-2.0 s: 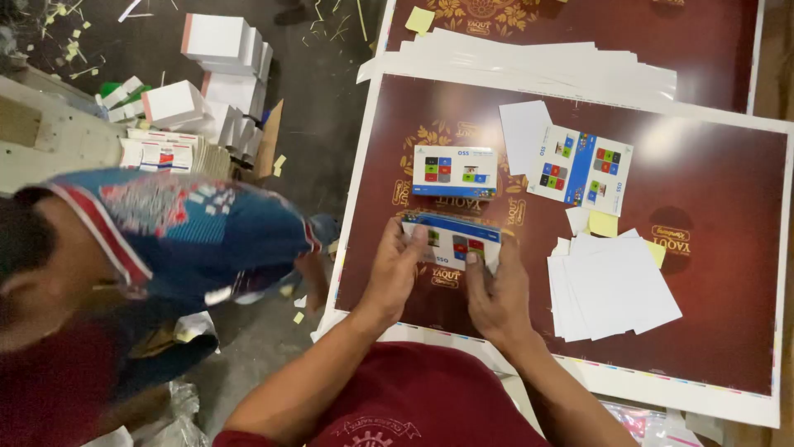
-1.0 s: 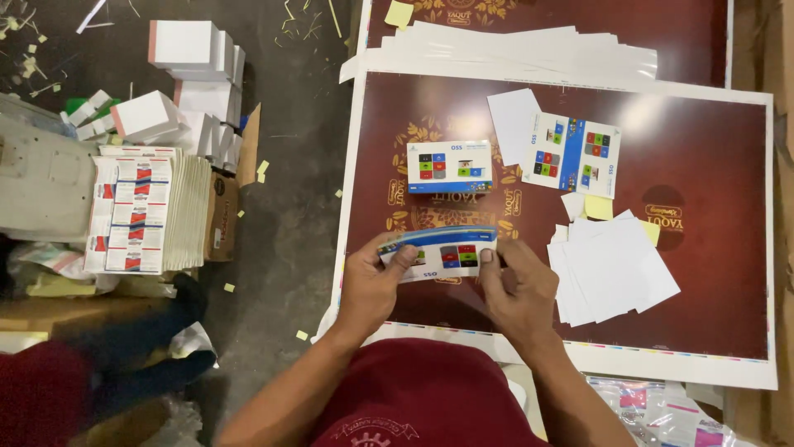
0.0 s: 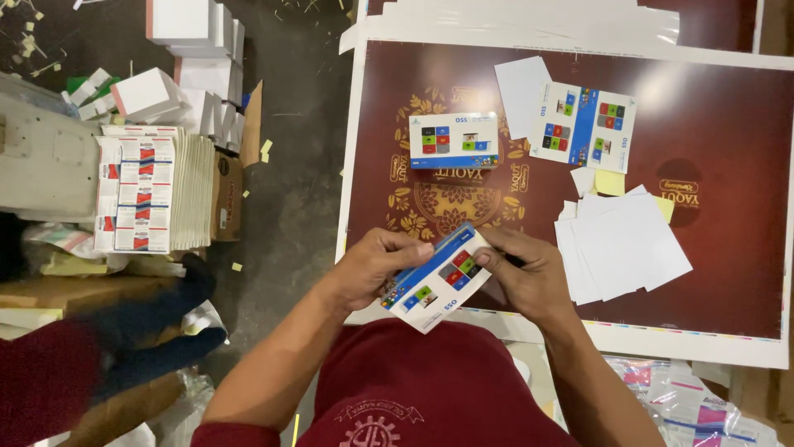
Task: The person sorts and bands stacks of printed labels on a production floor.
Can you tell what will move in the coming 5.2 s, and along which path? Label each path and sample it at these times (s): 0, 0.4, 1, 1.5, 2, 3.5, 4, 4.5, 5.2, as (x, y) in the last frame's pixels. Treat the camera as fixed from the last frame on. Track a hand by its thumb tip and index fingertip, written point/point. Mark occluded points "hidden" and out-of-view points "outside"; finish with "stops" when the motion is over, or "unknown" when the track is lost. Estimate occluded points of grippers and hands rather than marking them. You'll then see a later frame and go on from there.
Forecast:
stack of blue and white printed labels: (438, 278) (436, 291) (434, 279) (433, 277) (436, 281) (430, 259) (429, 249) (425, 245) (432, 258)
left hand: (425, 248)/(438, 262) (431, 273)/(468, 281) (411, 262)/(436, 267) (416, 268)/(432, 276) (420, 270)/(437, 281) (397, 229)/(420, 240) (369, 192)/(416, 204) (368, 191)/(415, 199) (400, 213)/(440, 230)
right hand: (479, 255)/(471, 234) (476, 260)/(466, 238) (461, 273)/(468, 231) (462, 270)/(469, 226) (463, 273)/(465, 234) (472, 266)/(477, 230) (474, 262)/(475, 240) (470, 257)/(473, 234) (466, 254)/(472, 231)

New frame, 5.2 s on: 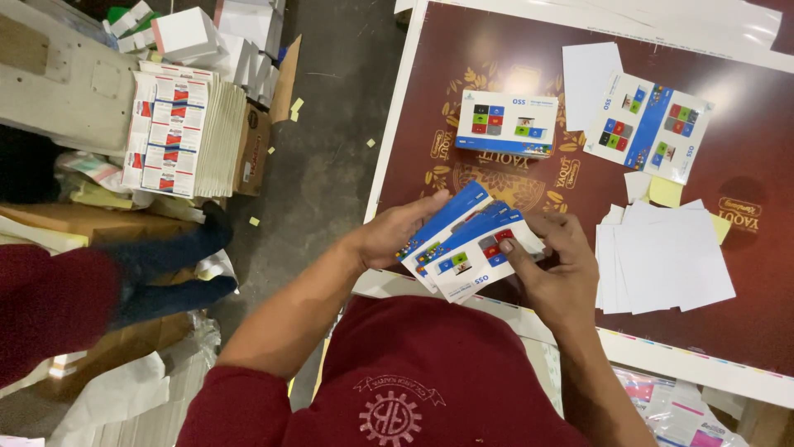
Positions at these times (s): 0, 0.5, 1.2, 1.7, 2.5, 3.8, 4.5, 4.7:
stack of blue and white printed labels: (469, 243) (479, 253) (497, 218) (493, 217) (491, 209) (482, 254) stops
left hand: (442, 192)/(479, 216) (495, 258)/(504, 252) (465, 206)/(470, 201) (468, 209)/(468, 193) (464, 212)/(469, 201) (455, 217)/(466, 225) stops
right hand: (506, 244)/(516, 221) (498, 267)/(506, 211) (510, 228)/(537, 205) (509, 224)/(523, 207) (520, 218)/(521, 214) (534, 271)/(519, 221) (523, 263)/(512, 219) (521, 262)/(509, 219)

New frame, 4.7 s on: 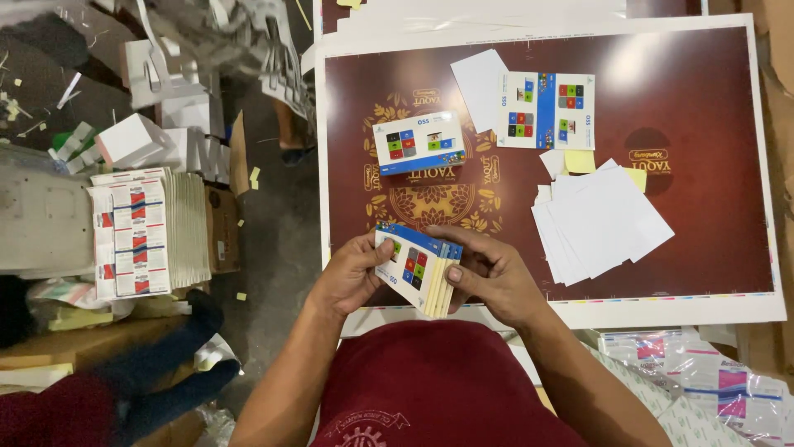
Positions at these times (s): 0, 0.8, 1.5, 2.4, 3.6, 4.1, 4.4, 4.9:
right hand: (448, 268)/(433, 232) (445, 273)/(428, 232) (459, 268)/(451, 231) (445, 275)/(436, 255) (438, 277)/(429, 262) stops

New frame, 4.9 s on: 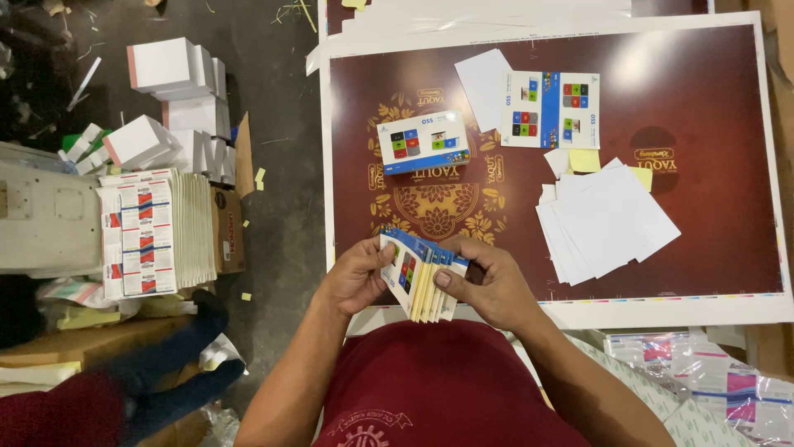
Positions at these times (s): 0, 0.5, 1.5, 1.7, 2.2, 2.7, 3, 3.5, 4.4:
right hand: (438, 277)/(429, 262) (453, 261)/(447, 225) (441, 277)/(439, 260) (441, 275)/(439, 262) (440, 275)/(437, 261) (439, 274)/(434, 262) stops

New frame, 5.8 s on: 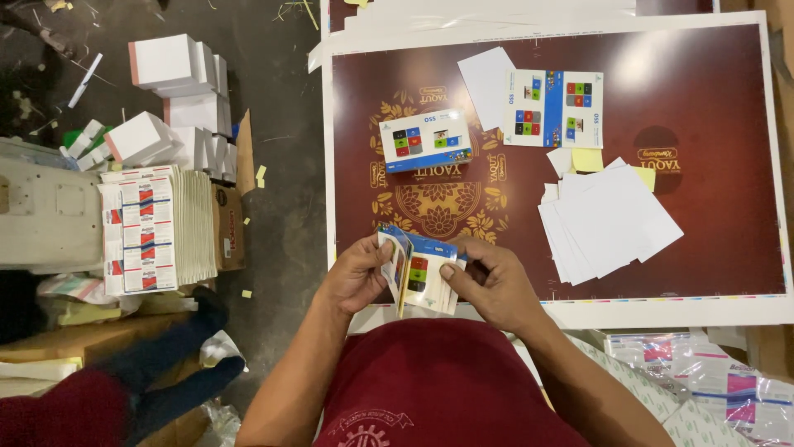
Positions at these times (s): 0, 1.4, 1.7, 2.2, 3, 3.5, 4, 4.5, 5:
stack of blue and white printed labels: (419, 271) (424, 264) (416, 259) (419, 264) (420, 266) (421, 267) (420, 267) (420, 267) (409, 242)
left hand: (388, 242)/(402, 242) (396, 240)/(411, 236) (384, 234)/(399, 230) (390, 236)/(405, 233) (390, 238)/(405, 234) (390, 238)/(405, 235) (390, 239)/(405, 235) (389, 239)/(404, 236) (377, 226)/(386, 222)

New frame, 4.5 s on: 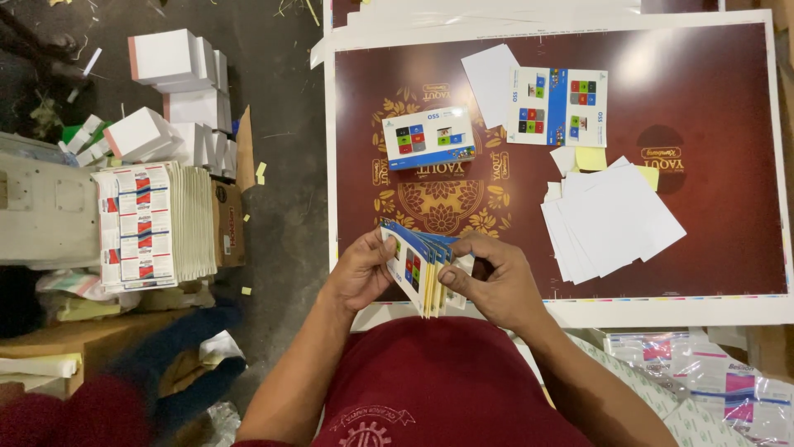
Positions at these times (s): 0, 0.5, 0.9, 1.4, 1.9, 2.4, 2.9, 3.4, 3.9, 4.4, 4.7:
stack of blue and white printed labels: (423, 267) (411, 242) (427, 242) (413, 254) (416, 242) (407, 255) (432, 259) (459, 233) (452, 217) (432, 226) (429, 231)
left hand: (392, 238)/(406, 235) (380, 225)/(388, 222) (391, 271)/(406, 244) (382, 242)/(394, 233) (388, 243)/(388, 235) (402, 255)/(401, 241) (399, 259)/(408, 253) (445, 276)/(432, 243) (442, 238)/(430, 215) (406, 223)/(405, 204) (406, 225)/(402, 207)
right hand: (440, 274)/(444, 264) (437, 282)/(439, 254) (455, 241)/(462, 243) (455, 269)/(448, 258) (452, 261)/(469, 196) (453, 253)/(430, 243) (455, 239)/(443, 227) (482, 212)/(475, 207) (480, 198)/(474, 191) (488, 206)/(465, 194) (505, 224)/(475, 207)

